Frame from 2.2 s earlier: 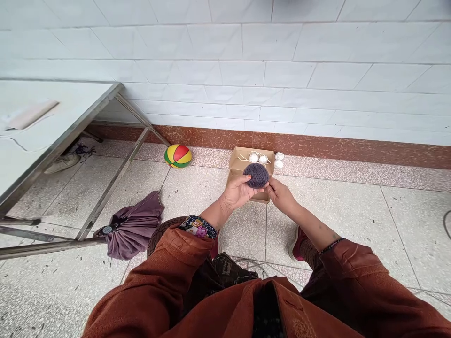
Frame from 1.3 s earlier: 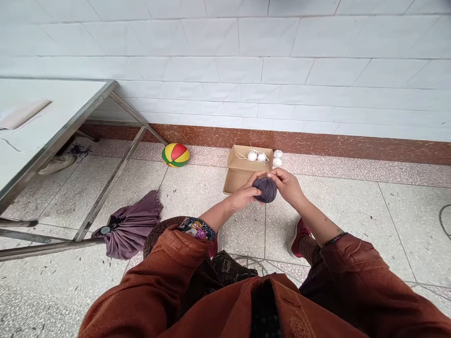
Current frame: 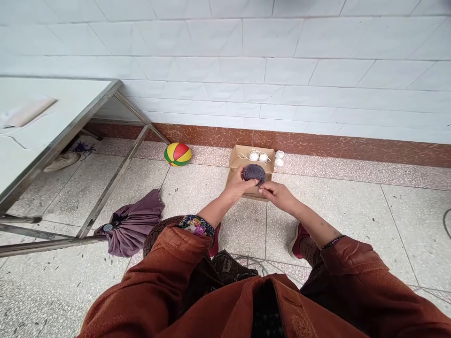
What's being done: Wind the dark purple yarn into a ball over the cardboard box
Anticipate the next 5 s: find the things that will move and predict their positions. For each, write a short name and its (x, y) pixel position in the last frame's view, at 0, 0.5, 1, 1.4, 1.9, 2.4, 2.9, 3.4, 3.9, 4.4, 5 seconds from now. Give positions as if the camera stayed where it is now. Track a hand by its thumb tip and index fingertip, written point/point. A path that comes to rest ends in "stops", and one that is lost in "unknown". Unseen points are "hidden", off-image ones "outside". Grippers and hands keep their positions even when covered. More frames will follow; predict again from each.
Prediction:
dark purple yarn ball: (254, 176) (269, 191) (256, 184) (267, 196) (260, 180) (265, 190) (253, 175) (266, 187) (255, 178) (263, 186) (257, 184)
left hand: (258, 182)/(254, 168) (269, 200)/(272, 175) (260, 188)/(261, 176) (264, 201)/(272, 176) (259, 183)/(261, 170) (264, 195)/(265, 173) (257, 179)/(254, 167) (264, 194)/(269, 171) (260, 185)/(258, 173) (260, 190)/(269, 172) (262, 192)/(261, 175)
right hand: (259, 190)/(260, 195) (269, 176)/(269, 181) (261, 186)/(261, 191) (267, 178)/(266, 183) (268, 183)/(266, 187) (268, 177)/(270, 181) (258, 191)/(261, 195) (268, 179)/(267, 183) (261, 185)/(261, 189) (267, 181)/(265, 184) (261, 183)/(260, 188)

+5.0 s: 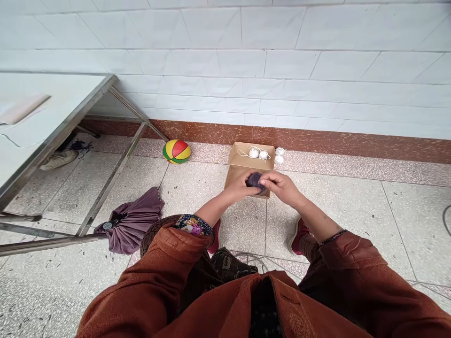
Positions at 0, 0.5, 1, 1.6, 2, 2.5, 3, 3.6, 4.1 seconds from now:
dark purple yarn ball: (256, 182) (254, 174) (264, 192) (249, 176) (264, 191) (249, 176) (260, 183) (250, 174) (259, 183)
left hand: (261, 190)/(260, 173) (255, 181)/(255, 166) (262, 197)/(268, 174) (255, 183)/(254, 169) (262, 190)/(268, 172) (254, 179)/(252, 168) (257, 184)/(266, 171) (257, 180)/(252, 167) (253, 184)/(264, 169)
right hand: (260, 181)/(260, 186) (263, 181)/(263, 186) (266, 175)/(266, 179) (254, 193)/(255, 197) (266, 173)/(267, 179) (256, 191)/(256, 195) (265, 174)/(263, 179) (255, 192)/(255, 194) (266, 176)/(266, 181)

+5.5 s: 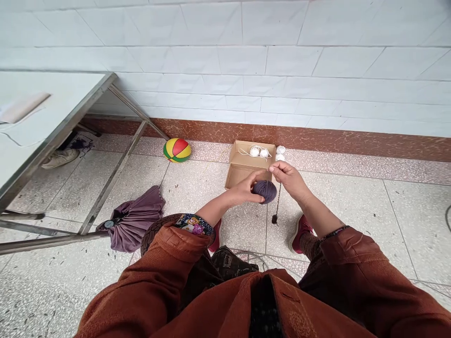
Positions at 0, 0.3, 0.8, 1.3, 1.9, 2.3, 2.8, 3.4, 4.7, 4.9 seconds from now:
dark purple yarn ball: (264, 192) (256, 169) (268, 191) (251, 173) (247, 166) (265, 190) (254, 171) (261, 174) (268, 189) (260, 177)
left hand: (264, 200)/(267, 172) (256, 176)/(257, 162) (265, 198)/(269, 168) (258, 181)/(252, 167) (252, 170)/(249, 159) (266, 201)/(271, 171) (254, 173)/(254, 160) (262, 185)/(263, 166) (266, 192)/(273, 170) (255, 179)/(267, 166)
right hand: (269, 168)/(269, 173) (261, 181)/(262, 185) (270, 162)/(270, 168) (258, 188)/(258, 192) (259, 186)/(260, 191) (268, 170)/(270, 177) (260, 188)/(261, 193) (265, 178)/(266, 182) (270, 172)/(272, 178) (267, 177)/(268, 183)

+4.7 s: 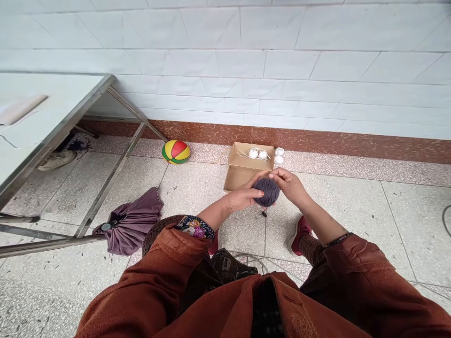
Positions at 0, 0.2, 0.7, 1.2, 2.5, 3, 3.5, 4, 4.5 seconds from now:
dark purple yarn ball: (266, 192) (258, 179) (256, 183) (255, 177) (251, 176) (258, 174) (268, 192) (264, 192) (254, 178)
left hand: (265, 195)/(272, 172) (253, 182)/(265, 168) (263, 191)/(259, 174) (259, 180)/(259, 170) (258, 181)/(252, 169) (258, 183)/(261, 167) (266, 199)/(273, 175) (267, 201)/(270, 181) (260, 183)/(257, 170)
right hand: (269, 175)/(270, 180) (265, 179)/(267, 185) (263, 184)/(264, 189) (263, 188)/(264, 193) (261, 191)/(262, 196) (266, 182)/(269, 187) (271, 176)/(273, 182) (269, 181)/(270, 185) (260, 199)/(264, 204)

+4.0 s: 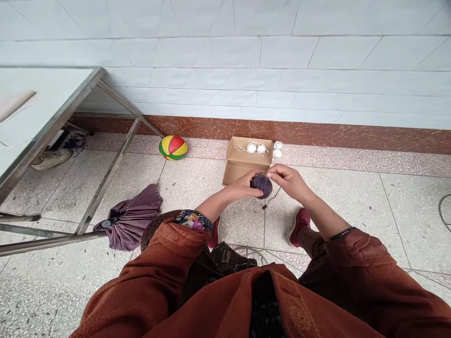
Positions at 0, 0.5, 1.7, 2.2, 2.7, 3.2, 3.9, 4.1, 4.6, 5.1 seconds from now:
dark purple yarn ball: (261, 186) (252, 172) (256, 175) (260, 168) (271, 188) (255, 197) (248, 224) (264, 263) (264, 242) (257, 227)
left hand: (264, 194)/(268, 175) (257, 177)/(254, 164) (260, 184)/(258, 166) (262, 172)/(261, 159) (265, 192)/(276, 170) (262, 207)/(258, 184) (257, 238)/(252, 206) (260, 281)/(270, 231) (268, 262)/(269, 219) (265, 239)/(259, 213)
right hand: (266, 175)/(267, 179) (258, 193)/(262, 198) (264, 184)/(265, 189) (267, 180)/(269, 185) (280, 177)/(281, 186) (269, 207)/(268, 209) (261, 253)/(263, 246) (272, 229)/(274, 226) (276, 252)/(274, 246) (269, 257)/(268, 256)

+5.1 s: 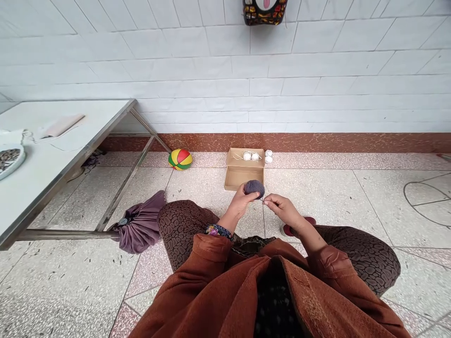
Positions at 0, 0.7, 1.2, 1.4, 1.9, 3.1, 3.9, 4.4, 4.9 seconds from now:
dark purple yarn ball: (254, 190) (262, 191) (271, 207) (276, 207) (283, 191) hidden (268, 204) (260, 198) (252, 189)
left hand: (260, 193)/(256, 182) (258, 193)/(265, 180) (270, 209)/(274, 184) (271, 210)/(280, 184) (278, 202)/(285, 177) unknown
right hand: (264, 203)/(264, 207) (272, 193)/(272, 197) (271, 189)/(274, 193) (278, 188)/(279, 191) (272, 205)/(270, 205) (272, 194)/(269, 196) (274, 198)/(274, 201) (281, 198)/(282, 194) (272, 212)/(270, 210)

